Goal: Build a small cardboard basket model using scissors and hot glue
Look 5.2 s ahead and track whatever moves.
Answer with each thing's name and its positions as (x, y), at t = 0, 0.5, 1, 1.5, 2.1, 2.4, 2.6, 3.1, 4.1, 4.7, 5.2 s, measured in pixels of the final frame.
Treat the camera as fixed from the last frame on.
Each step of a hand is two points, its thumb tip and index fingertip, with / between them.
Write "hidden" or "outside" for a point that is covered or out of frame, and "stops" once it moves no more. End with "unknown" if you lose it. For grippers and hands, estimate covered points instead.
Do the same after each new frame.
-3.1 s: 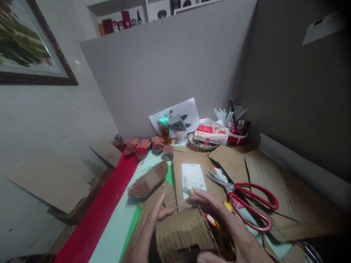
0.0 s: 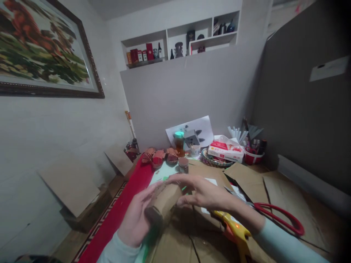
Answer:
arched cardboard canopy with window slots: (165, 202) (159, 190) (166, 184) (165, 185) (170, 186) (169, 186) (169, 187) (169, 186) (155, 196) (154, 194) (153, 192)
boat-shaped corrugated cardboard base: (170, 191) (170, 191) (170, 191) (170, 191) (170, 191) (170, 191) (170, 191) (170, 191) (160, 206) (159, 204) (156, 206)
left hand: (160, 186)/(165, 180) (152, 178)/(156, 175) (149, 174)/(148, 171) (165, 190)/(157, 175) (165, 190)/(160, 177) (165, 191)/(160, 178) (165, 191)/(160, 179) (165, 191)/(159, 177) (148, 197)/(153, 183) (146, 195)/(149, 182) (144, 189)/(140, 176)
right hand: (175, 205)/(165, 184) (167, 187)/(166, 179) (171, 179)/(172, 174) (172, 181)/(172, 176) (179, 179)/(176, 171) (177, 185)/(171, 173) (176, 186)/(170, 173) (175, 185)/(171, 174) (179, 199)/(163, 186) (164, 196)/(163, 191) (161, 197)/(162, 194)

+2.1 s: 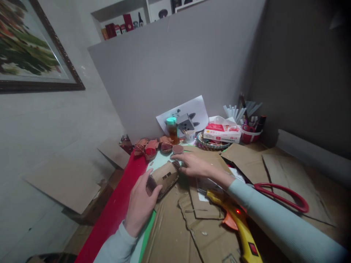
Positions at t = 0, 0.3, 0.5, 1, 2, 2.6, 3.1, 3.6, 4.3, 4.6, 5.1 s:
arched cardboard canopy with window slots: (164, 178) (163, 178) (163, 179) (163, 178) (147, 192) (146, 190) (147, 187) (144, 186) (146, 186) (147, 188) (143, 187)
boat-shaped corrugated cardboard base: (165, 191) (165, 191) (165, 191) (165, 191) (151, 204) (151, 201) (149, 202) (146, 203) (145, 203) (146, 204) (139, 199)
left hand: (158, 183)/(152, 169) (158, 184)/(152, 171) (158, 185)/(153, 171) (159, 184)/(152, 169) (138, 194)/(145, 177) (137, 191)/(141, 177) (136, 184)/(131, 170) (140, 183)/(137, 170) (135, 182)/(136, 169) (138, 181)/(138, 169) (134, 180)/(135, 169)
right hand: (174, 169)/(170, 161) (171, 176)/(164, 164) (171, 177)/(163, 164) (170, 176)/(164, 165) (173, 191)/(155, 181) (157, 190)/(156, 185) (155, 191)/(156, 187) (153, 192)/(155, 187) (154, 191)/(156, 185) (154, 192)/(154, 184) (136, 196)/(130, 182)

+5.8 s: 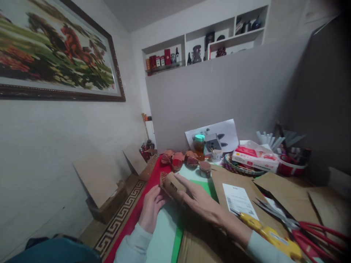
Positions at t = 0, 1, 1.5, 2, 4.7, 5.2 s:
arched cardboard canopy with window slots: (174, 188) (225, 251) (220, 254) (190, 235) hidden hidden
boat-shaped corrugated cardboard base: (169, 191) (210, 235) (208, 239) (199, 229) hidden hidden
left hand: (161, 186)/(163, 184) (187, 220)/(202, 209) (188, 222)/(206, 218) (188, 216)/(205, 217) unknown
right hand: (178, 192)/(174, 175) outside/(222, 211) outside/(209, 215) (261, 225)/(241, 202) (244, 262)/(239, 206) (268, 242)/(232, 200)

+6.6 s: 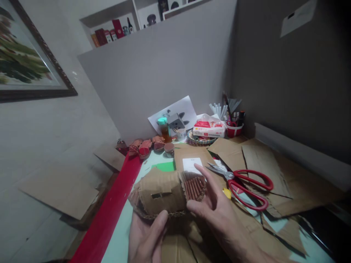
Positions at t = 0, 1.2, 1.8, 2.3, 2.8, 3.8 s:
arched cardboard canopy with window slots: (162, 193) (162, 194) (161, 198) (160, 199) (165, 196) (180, 202)
left hand: (167, 206)/(146, 183) (172, 208)/(169, 190) (174, 212)/(175, 197) (176, 210)/(169, 190) (173, 210)/(160, 193) (154, 208)/(152, 185)
right hand: (187, 197)/(196, 166) (181, 205)/(187, 172) (180, 215)/(185, 172) (180, 218)/(171, 190) (186, 212)/(177, 187) (188, 208)/(180, 181)

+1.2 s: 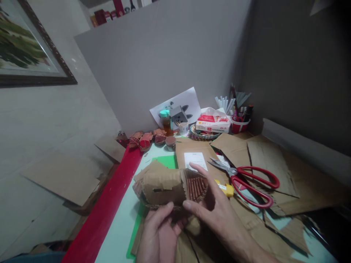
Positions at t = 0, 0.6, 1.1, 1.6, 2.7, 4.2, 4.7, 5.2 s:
arched cardboard canopy with window slots: (163, 187) (161, 190) (160, 192) (165, 189) (182, 196) (176, 204) (172, 206) (173, 207)
boat-shaped corrugated cardboard base: (173, 197) (175, 199) (172, 200) (172, 198) (168, 204) (165, 196) (164, 198) (167, 203)
left hand: (173, 201)/(170, 183) (174, 205)/(175, 190) (176, 204)/(169, 183) (174, 203)/(160, 186) (154, 201)/(152, 177) unknown
right hand: (183, 199)/(189, 166) (181, 208)/(187, 166) (181, 212)/(173, 184) (187, 206)/(179, 181) (190, 202)/(182, 175) (174, 222)/(167, 187) (173, 218)/(169, 185) (172, 244)/(172, 184)

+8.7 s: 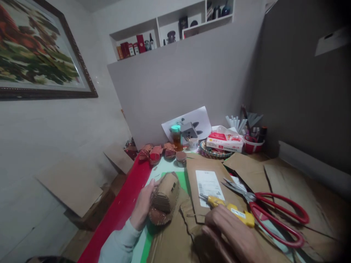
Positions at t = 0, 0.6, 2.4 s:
left hand: (156, 177)/(165, 182) (148, 176)/(156, 182) (146, 217)/(136, 201)

